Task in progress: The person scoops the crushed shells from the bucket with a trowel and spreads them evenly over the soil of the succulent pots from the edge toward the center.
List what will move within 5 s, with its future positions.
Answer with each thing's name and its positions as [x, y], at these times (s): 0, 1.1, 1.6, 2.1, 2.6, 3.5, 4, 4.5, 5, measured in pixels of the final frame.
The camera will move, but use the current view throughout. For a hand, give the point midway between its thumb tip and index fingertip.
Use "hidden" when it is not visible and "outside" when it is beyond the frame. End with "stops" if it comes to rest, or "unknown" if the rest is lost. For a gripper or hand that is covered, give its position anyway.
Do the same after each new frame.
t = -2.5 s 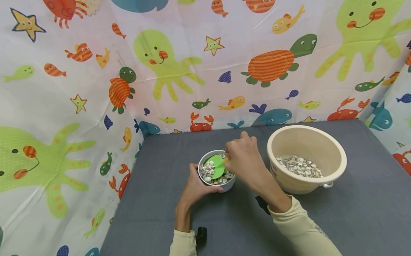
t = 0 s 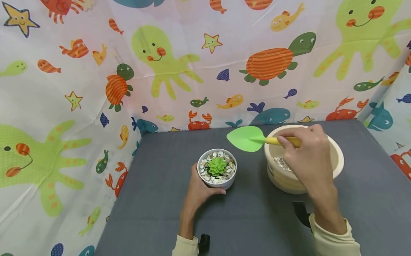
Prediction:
green trowel with yellow handle: [262, 139] [311, 153] [303, 155] [300, 158] [308, 157] [322, 154] [317, 154] [307, 155] [302, 155]
left hand: [214, 174] [282, 161] [283, 163] [283, 163] [282, 163] [278, 162] unknown
right hand: [280, 135] [316, 155] [311, 155] [309, 150] [329, 146] [345, 145] [341, 145] [330, 144] [325, 144]

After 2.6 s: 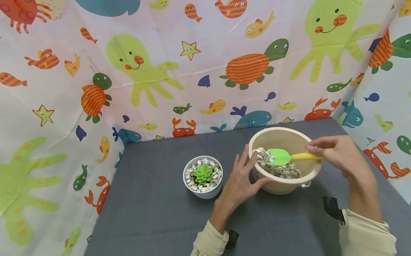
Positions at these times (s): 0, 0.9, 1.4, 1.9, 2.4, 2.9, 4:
green trowel with yellow handle: [289, 157] [301, 154] [296, 154] [287, 156] [282, 156] [275, 156] [256, 159]
right hand: [307, 146] [321, 144] [317, 144] [307, 144] [302, 144] [295, 144] [273, 146]

